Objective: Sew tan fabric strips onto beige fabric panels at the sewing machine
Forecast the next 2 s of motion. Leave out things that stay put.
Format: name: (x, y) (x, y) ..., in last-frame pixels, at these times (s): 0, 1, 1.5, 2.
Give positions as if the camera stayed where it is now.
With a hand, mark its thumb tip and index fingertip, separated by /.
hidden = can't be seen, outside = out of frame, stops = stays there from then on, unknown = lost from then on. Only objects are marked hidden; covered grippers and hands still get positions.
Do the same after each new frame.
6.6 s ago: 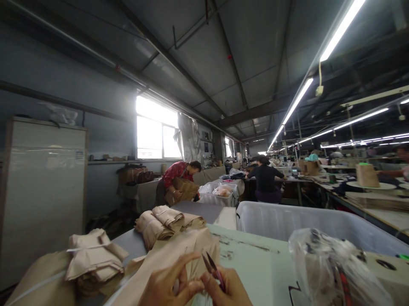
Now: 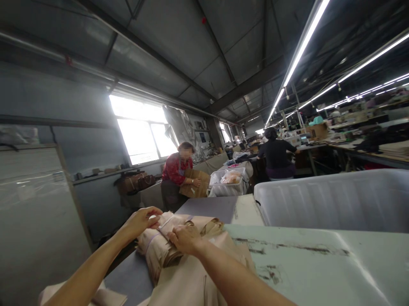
pink-handled thread snips: (183, 226) (191, 239) hidden hidden
left hand: (165, 218)/(163, 216) (154, 304)/(163, 264) unknown
right hand: (168, 237)/(175, 238) (179, 238)/(184, 259) unknown

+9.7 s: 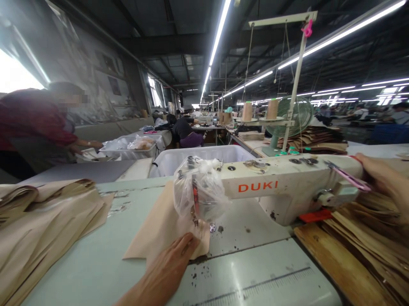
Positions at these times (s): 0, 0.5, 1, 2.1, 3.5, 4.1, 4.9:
beige fabric panel: (165, 228) (162, 226) (179, 225) (222, 220) stops
left hand: (183, 258)/(201, 245) (181, 240)/(187, 230) (174, 254)/(197, 245) (187, 252)/(195, 231) (189, 242)/(198, 232) (193, 234)/(200, 232) (190, 232)/(197, 232)

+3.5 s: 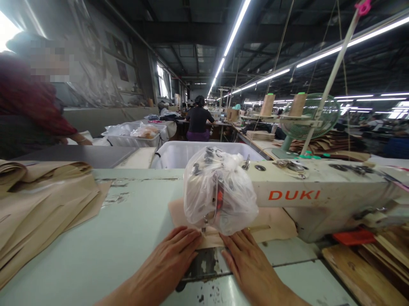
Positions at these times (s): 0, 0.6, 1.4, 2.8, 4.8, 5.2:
pink-handled thread snips: (398, 184) (398, 184) (398, 184) (398, 184) (400, 227) (222, 253)
beige fabric panel: (235, 228) (236, 229) (234, 227) (220, 241) hidden (204, 228)
left hand: (196, 251)/(207, 239) (202, 243)/(210, 240) (199, 240)/(206, 240) (170, 282)/(176, 258) unknown
right hand: (225, 250)/(217, 233) (224, 250)/(217, 233) (225, 250)/(221, 234) (267, 258)/(261, 238) (394, 238)/(378, 256) (224, 258)/(233, 264)

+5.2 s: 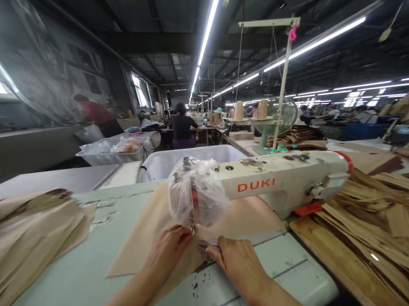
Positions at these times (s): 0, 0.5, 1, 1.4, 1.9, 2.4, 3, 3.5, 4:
pink-handled thread snips: (210, 247) (206, 242) (203, 239) (200, 245) (224, 258) (208, 241) stops
left hand: (191, 233)/(194, 237) (191, 232)/(188, 241) (187, 231)/(187, 234) (186, 231)/(187, 237) (191, 239)/(196, 237) (188, 235)/(191, 235) (191, 237)/(196, 236) (185, 236)/(188, 235) (183, 237)/(183, 238)
right hand: (211, 249)/(220, 253) (204, 248)/(215, 247) (200, 244)/(211, 243) (203, 247)/(213, 250) (219, 266)/(234, 266) (205, 246)/(217, 243) stops

